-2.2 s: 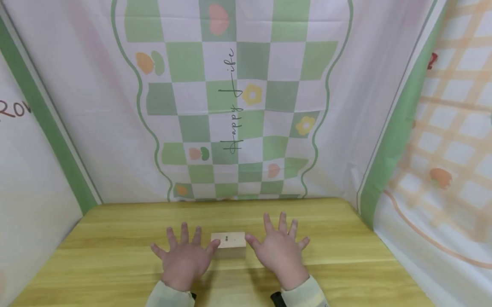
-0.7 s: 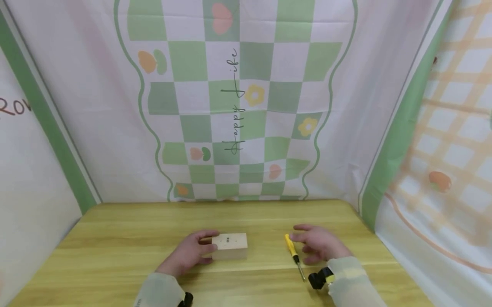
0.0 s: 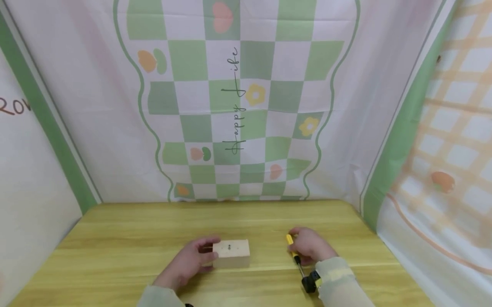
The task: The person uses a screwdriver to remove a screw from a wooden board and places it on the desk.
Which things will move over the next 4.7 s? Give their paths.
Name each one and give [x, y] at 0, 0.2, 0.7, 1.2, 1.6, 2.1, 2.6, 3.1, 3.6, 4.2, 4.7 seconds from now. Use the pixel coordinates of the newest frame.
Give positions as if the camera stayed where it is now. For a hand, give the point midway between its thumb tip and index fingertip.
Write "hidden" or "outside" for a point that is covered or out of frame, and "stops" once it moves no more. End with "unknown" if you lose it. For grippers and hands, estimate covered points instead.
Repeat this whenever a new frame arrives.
small wooden block: [231, 253] [232, 257] [232, 258] [232, 258] [231, 260] [234, 263] stops
yellow-handled screwdriver: [296, 255] [296, 255] [295, 253] [285, 229] [267, 225] [246, 232] [242, 235] [237, 237] stops
small dark screw: [230, 247] [230, 251] [230, 252] [231, 255] stops
left hand: [229, 248] [230, 252] [230, 254] stops
right hand: [299, 242] [300, 242] [303, 238] [301, 215] [284, 209] [261, 219] [255, 221] [250, 224] [244, 228] stops

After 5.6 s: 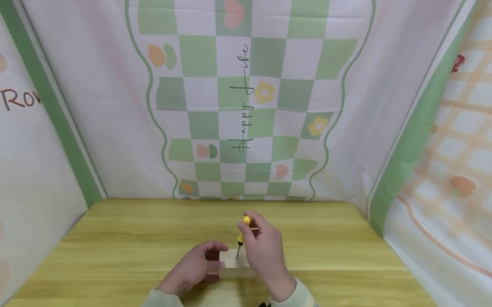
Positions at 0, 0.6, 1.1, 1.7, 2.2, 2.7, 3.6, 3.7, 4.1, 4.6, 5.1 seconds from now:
right hand: [249, 218] [247, 224] [251, 217] [244, 222] [241, 227] [246, 228] [246, 231] [245, 231] [235, 234] [243, 225] [248, 223]

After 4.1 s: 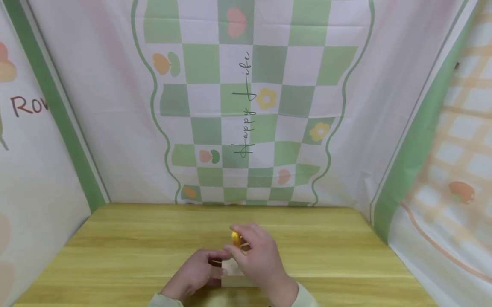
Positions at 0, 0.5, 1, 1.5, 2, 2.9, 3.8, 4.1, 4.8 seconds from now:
right hand: [237, 238] [245, 229] [250, 228] [243, 236] [247, 239] [248, 241] [249, 231] [249, 229] [249, 238]

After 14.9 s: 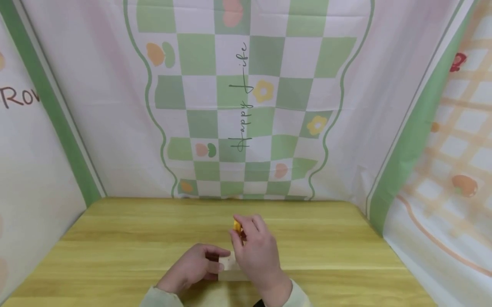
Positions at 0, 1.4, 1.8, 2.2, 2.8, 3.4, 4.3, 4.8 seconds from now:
yellow-handled screwdriver: [237, 232] [241, 237] [239, 242] stops

